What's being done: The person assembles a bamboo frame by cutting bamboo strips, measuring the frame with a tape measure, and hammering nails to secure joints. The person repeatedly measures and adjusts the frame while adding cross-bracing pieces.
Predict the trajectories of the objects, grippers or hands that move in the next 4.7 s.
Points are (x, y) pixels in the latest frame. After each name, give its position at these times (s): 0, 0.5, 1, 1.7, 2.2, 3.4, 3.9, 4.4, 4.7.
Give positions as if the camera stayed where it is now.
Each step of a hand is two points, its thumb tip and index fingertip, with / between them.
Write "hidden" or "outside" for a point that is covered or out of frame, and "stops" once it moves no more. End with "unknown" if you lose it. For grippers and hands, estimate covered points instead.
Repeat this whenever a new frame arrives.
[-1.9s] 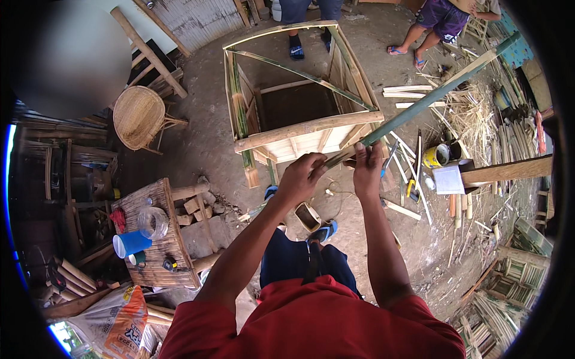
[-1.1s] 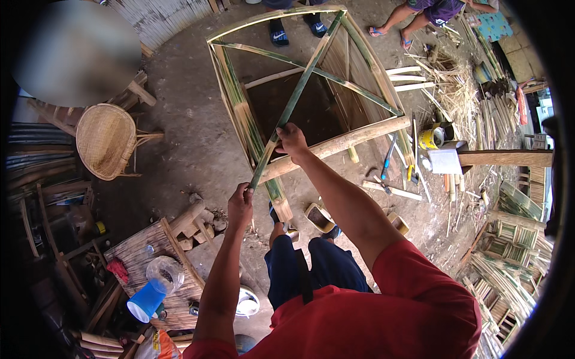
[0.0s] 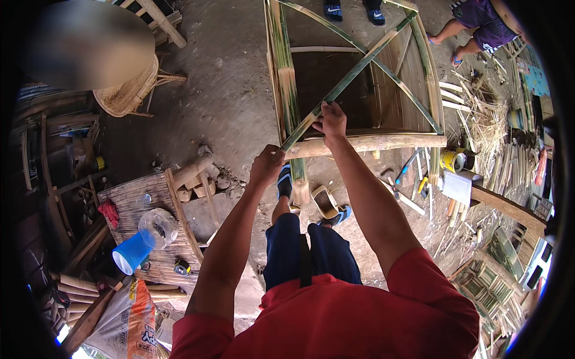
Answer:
long green bamboo strip: (331, 96) (322, 107) (333, 98) (327, 95) (430, 195) (407, 174) (406, 186) stops
blue-handled machete: (407, 165) (407, 165) (407, 165) (407, 165) (407, 165) (426, 190) (412, 172) (411, 171) (419, 172)
left hand: (281, 152)/(277, 152) (291, 136)/(302, 137) (289, 140)/(304, 135) (283, 134)/(289, 121) (398, 183)/(391, 163) (406, 168)/(398, 164) (404, 179)/(394, 181) stops
right hand: (323, 103)/(321, 107) (323, 105)/(321, 109) (324, 106)/(322, 109) (349, 194)/(346, 196) (424, 243)/(421, 242) (410, 196)/(411, 195) (402, 193)/(408, 189) (400, 192)/(405, 189) (405, 191)/(409, 190)

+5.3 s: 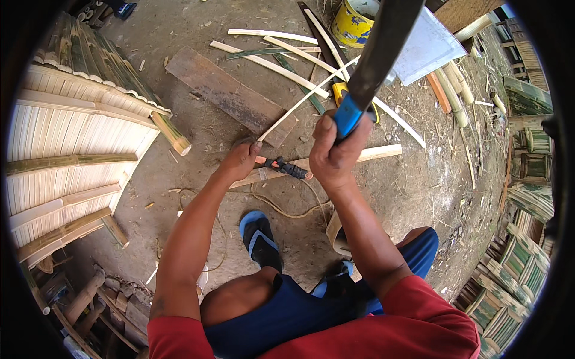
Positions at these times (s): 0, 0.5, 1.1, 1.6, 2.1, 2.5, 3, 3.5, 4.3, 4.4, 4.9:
long green bamboo strip: (256, 144) (255, 146) (196, 177) (164, 213) (164, 213) (164, 213) (171, 214) (128, 329) hidden hidden hidden
blue-handled machete: (376, 58) (284, 90) (311, 96) (316, 104) stops
claw hammer with orange and black handle: (271, 164) (271, 164) (271, 164) (271, 164) (266, 159) (255, 196) (257, 217) (275, 267) hidden hidden hidden
left hand: (259, 142)/(256, 151) (260, 142)/(256, 151) (239, 168)/(236, 153) (158, 257)/(157, 253) (196, 261)/(193, 262) (166, 274)/(164, 274) (193, 194)/(192, 193) (156, 295)/(157, 295) unknown
right hand: (308, 126)/(322, 113) (295, 145)/(303, 145) (321, 148)/(332, 135) (279, 171)/(270, 153) (283, 170)/(278, 155) (273, 206)/(273, 194) (281, 220)/(283, 212) (325, 266)/(323, 253) unknown

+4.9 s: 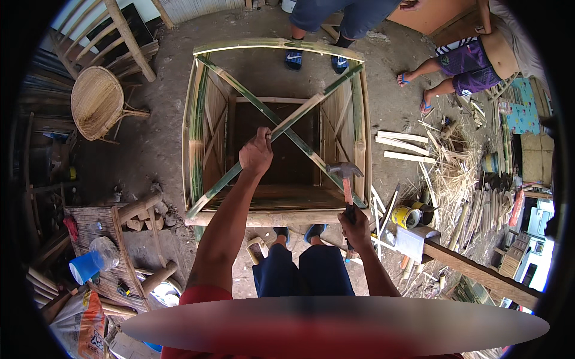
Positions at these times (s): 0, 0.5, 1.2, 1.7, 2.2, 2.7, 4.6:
long green bamboo strip: (277, 131) (266, 134) (276, 129) (285, 116) (288, 111) (282, 115) (266, 114)
claw hammer with orange and black handle: (348, 193) (339, 188) (344, 176) (379, 101) (370, 89) (377, 77) (270, 261)
left hand: (268, 136)/(266, 133) (269, 128)/(268, 126) (268, 128)/(269, 122) (351, 68)/(349, 63) (352, 68)/(350, 65) (355, 66)/(349, 64) (257, 272)/(257, 269)
right hand: (339, 215)/(345, 218) (334, 212)/(340, 215) (343, 195)/(343, 192) (376, 112)/(378, 100) (366, 97)/(369, 87) (384, 93)/(382, 69) (278, 270)/(277, 265)

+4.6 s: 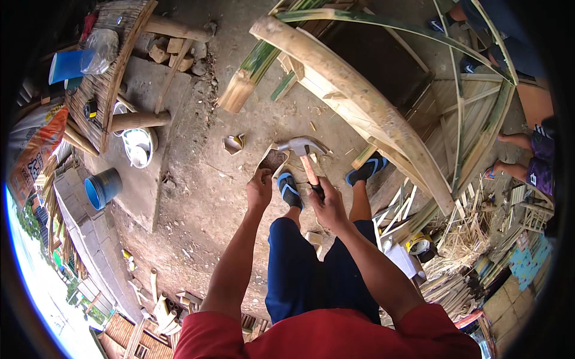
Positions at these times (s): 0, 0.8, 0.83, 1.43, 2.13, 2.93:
long green bamboo strip: (409, 28) (409, 28) (409, 28) (409, 28) (390, 38) (392, 40)
claw hammer with orange and black handle: (310, 171) (318, 169) (317, 170) (454, 161) (540, 107) (531, 96)
left hand: (267, 175)/(268, 171) (276, 156)/(273, 159) (276, 157)/(273, 160) (417, 133)/(421, 129) (508, 74)/(504, 68) (502, 66)/(503, 61)
right hand: (310, 190)/(313, 183) (314, 183)/(318, 181) (313, 184)/(317, 181) (441, 183)/(453, 169) (532, 124)/(543, 110) (523, 113)/(534, 98)

